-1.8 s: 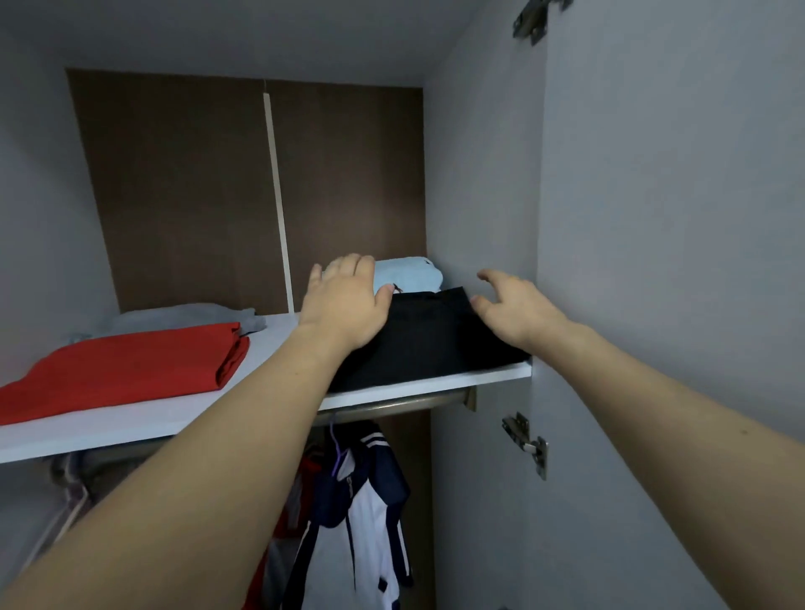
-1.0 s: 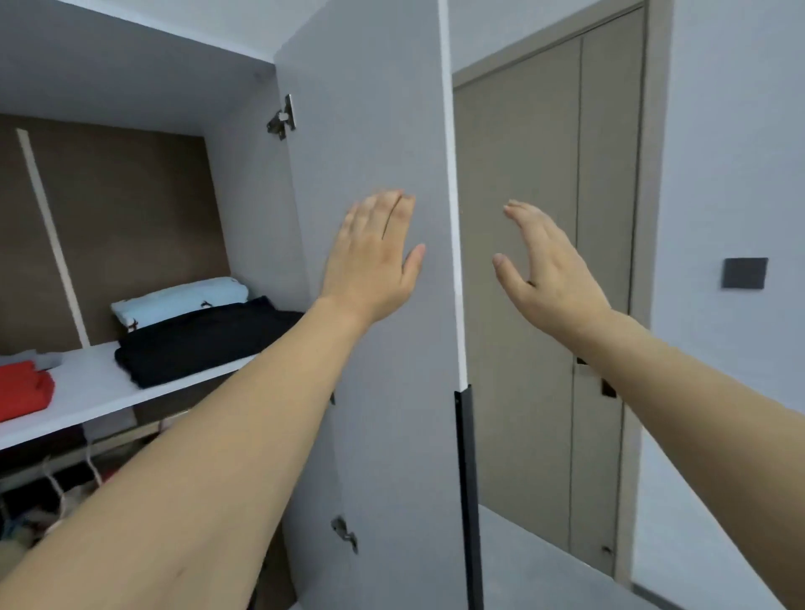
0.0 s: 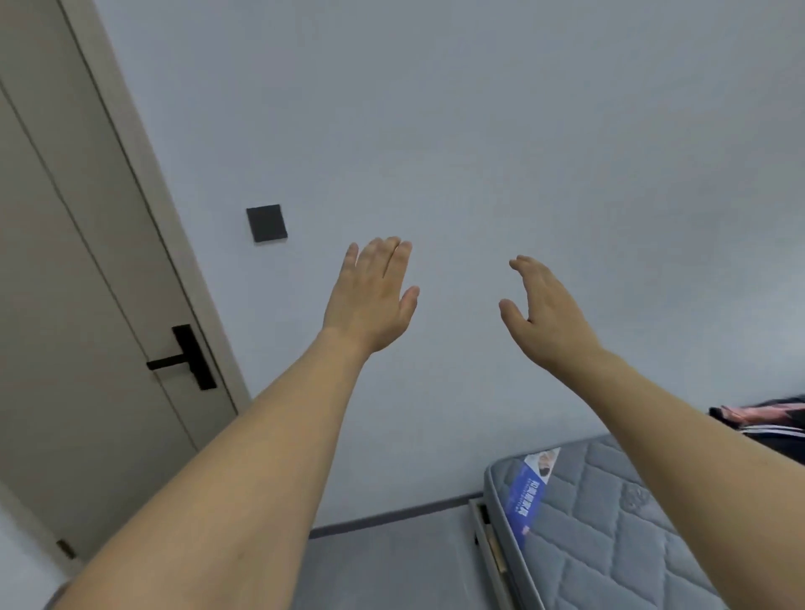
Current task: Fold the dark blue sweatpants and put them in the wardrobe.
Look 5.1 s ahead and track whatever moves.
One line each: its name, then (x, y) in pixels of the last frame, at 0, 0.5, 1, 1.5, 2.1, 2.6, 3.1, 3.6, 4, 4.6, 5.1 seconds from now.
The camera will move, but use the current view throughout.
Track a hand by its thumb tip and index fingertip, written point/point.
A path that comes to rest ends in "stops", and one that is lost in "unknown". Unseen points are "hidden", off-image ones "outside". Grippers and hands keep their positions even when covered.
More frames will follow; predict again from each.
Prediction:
left hand: (412, 285)/(400, 240) (615, 329)/(618, 299) (714, 413)/(722, 393) outside (789, 549)/(804, 545) (798, 538)/(795, 536) outside outside (641, 602)/(636, 574) outside outside
right hand: (506, 298)/(515, 260) (702, 376)/(714, 354) outside outside outside outside outside outside outside outside outside

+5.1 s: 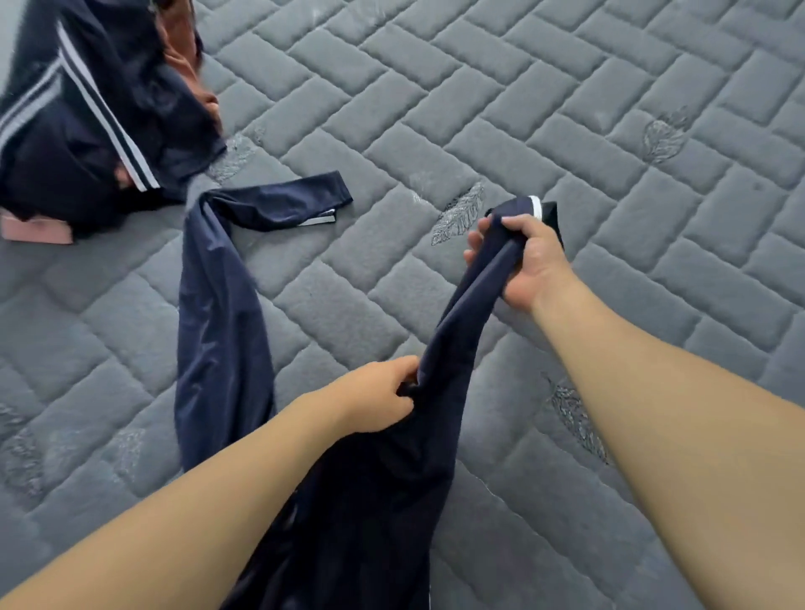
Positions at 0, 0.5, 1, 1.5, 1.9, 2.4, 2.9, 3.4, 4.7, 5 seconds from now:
dark blue sweatpants with white stripes: (371, 440) (395, 391) (340, 339) (355, 306) (366, 295) (368, 249) (334, 252) (361, 293) (347, 417) (359, 433)
left hand: (404, 398)/(426, 389) (447, 321)/(434, 335) (378, 208)/(362, 216) (402, 247)/(350, 212) (399, 240)/(350, 212) (362, 102)/(361, 115) (402, 245)/(393, 237) (405, 299)/(394, 260) (327, 413)/(316, 419) (333, 433)/(324, 441)
right hand: (496, 226)/(483, 226) (489, 250)/(488, 246) (464, 134)/(459, 133) (404, 159)/(406, 157) (456, 194)/(463, 172) (454, 194)/(459, 173) (455, 194)/(460, 173) (456, 195)/(460, 172) (442, 425)/(439, 434) (455, 531)/(450, 524)

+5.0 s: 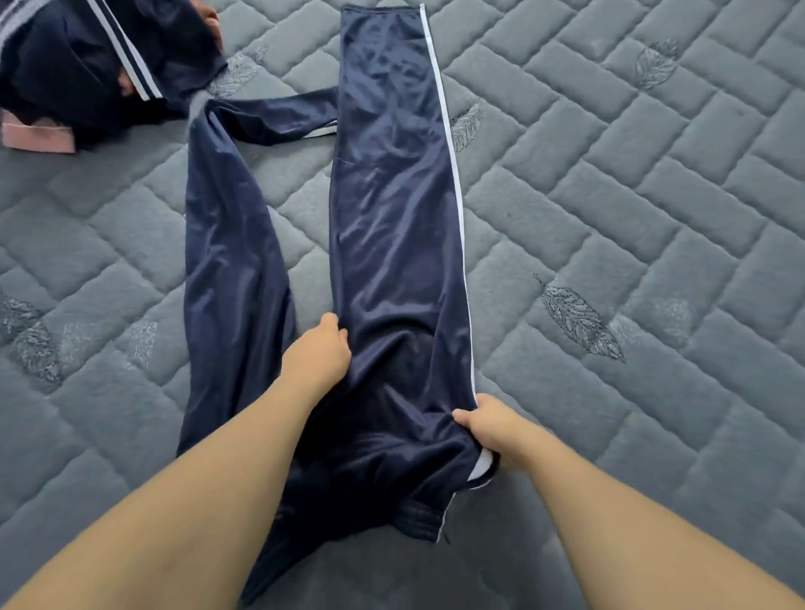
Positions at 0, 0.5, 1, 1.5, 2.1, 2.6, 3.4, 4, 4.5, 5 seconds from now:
dark blue sweatpants with white stripes: (365, 327) (388, 326) (369, 303) (263, 268) (252, 175) (277, 206) (293, 226) (287, 203) (285, 199) (292, 201)
left hand: (340, 326)/(332, 335) (308, 380)/(256, 358) (224, 367)/(205, 347) (206, 114)/(213, 103) (207, 5)/(215, 24) (252, 61)/(263, 71) (295, 68)/(301, 82) (227, 37)/(220, 39) (187, 37)/(180, 19) (296, 42)/(293, 52)
right hand: (453, 412)/(448, 411) (508, 438)/(531, 381) (306, 307)/(317, 264) (314, 177)/(324, 144) (322, 180)/(332, 148) (322, 175)/(333, 148) (324, 174)/(331, 148) (324, 174)/(333, 150) (323, 173)/(332, 150) (318, 172)/(333, 147)

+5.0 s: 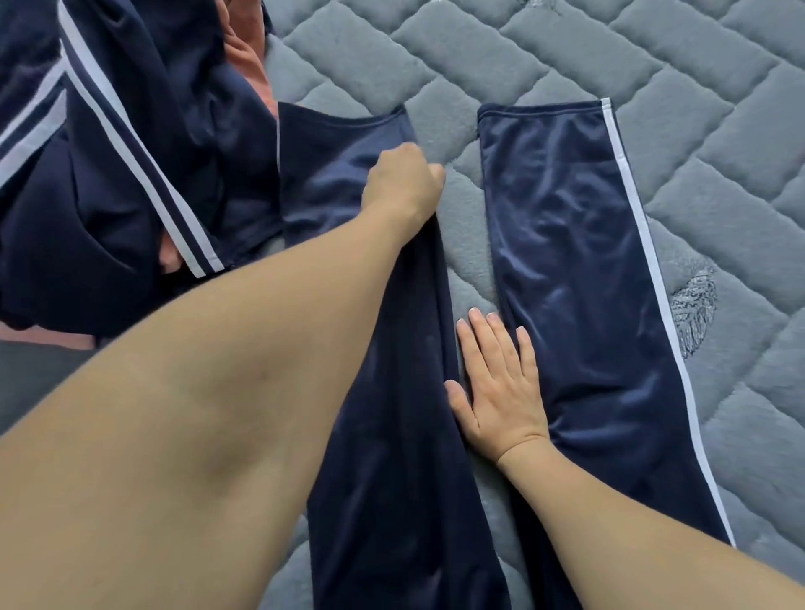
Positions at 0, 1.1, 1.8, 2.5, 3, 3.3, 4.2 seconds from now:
dark blue sweatpants with white stripes: (434, 478) (498, 590) outside (492, 606) outside outside outside
left hand: (422, 167)/(414, 181) (336, 448)/(292, 408) outside outside outside outside outside
right hand: (450, 376)/(467, 323) (457, 469)/(494, 461) (483, 580)/(486, 601) outside outside outside outside

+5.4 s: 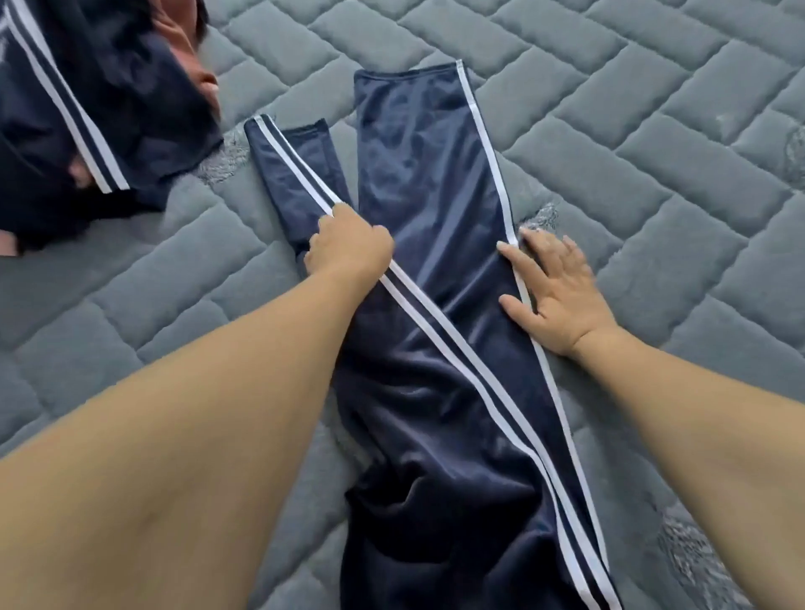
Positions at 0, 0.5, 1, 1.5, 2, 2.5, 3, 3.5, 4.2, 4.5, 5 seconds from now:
dark blue sweatpants with white stripes: (440, 409) (442, 334) (459, 326) (450, 316) (443, 318) (447, 299) (450, 312) (445, 324) (440, 340) stops
left hand: (368, 228)/(346, 220) (368, 154)/(358, 168) (451, 114)/(431, 91) (452, 111)/(445, 121) (476, 115)/(451, 110) (386, 83)/(351, 29) (460, 93)/(447, 100) (444, 217)/(426, 182) (375, 146)/(350, 153) (354, 141)/(345, 147) (362, 209)/(361, 243)
right hand: (503, 295)/(506, 248) (529, 253)/(534, 223) (514, 264)/(532, 225) (518, 261)/(532, 227) (524, 259)/(532, 226) (525, 261)/(531, 229) (522, 260)/(532, 227) stops

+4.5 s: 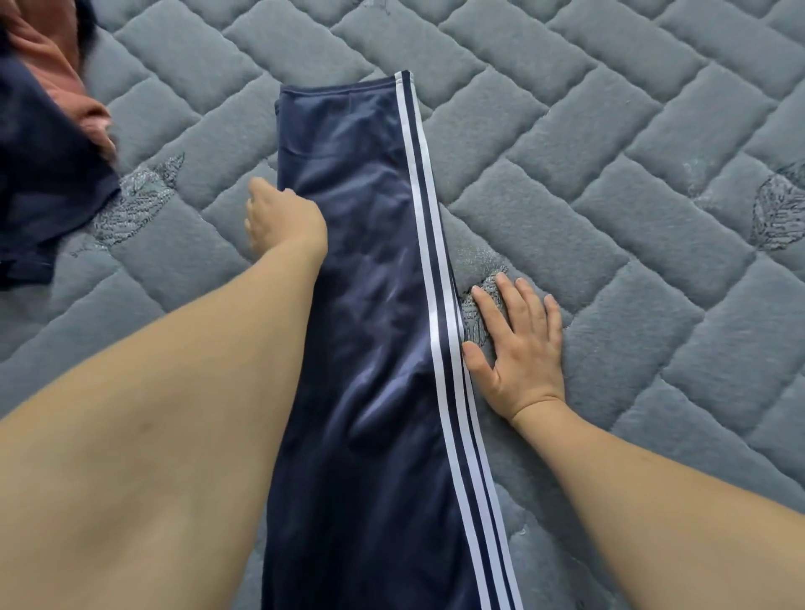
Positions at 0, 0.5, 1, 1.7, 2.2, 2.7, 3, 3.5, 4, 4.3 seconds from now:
dark blue sweatpants with white stripes: (377, 421) (379, 429) (388, 517) (418, 394) (418, 394) (376, 328) (392, 406) (395, 444) (405, 570) outside
left hand: (274, 193)/(267, 196) (283, 281)/(284, 318) (292, 450)/(300, 482) (345, 380)/(302, 336) (318, 206)/(266, 187) (323, 101)/(336, 83) (331, 356)/(343, 331) (326, 335)/(339, 314) (291, 487)/(312, 454) outside
right hand: (466, 336)/(479, 290) (466, 334)/(478, 288) (452, 440)/(483, 426) (447, 337)/(461, 288) (432, 213)/(443, 176) (435, 215)/(446, 178) (440, 215)/(447, 176) (433, 295)/(453, 306) (466, 432)/(468, 414) outside/(500, 579)

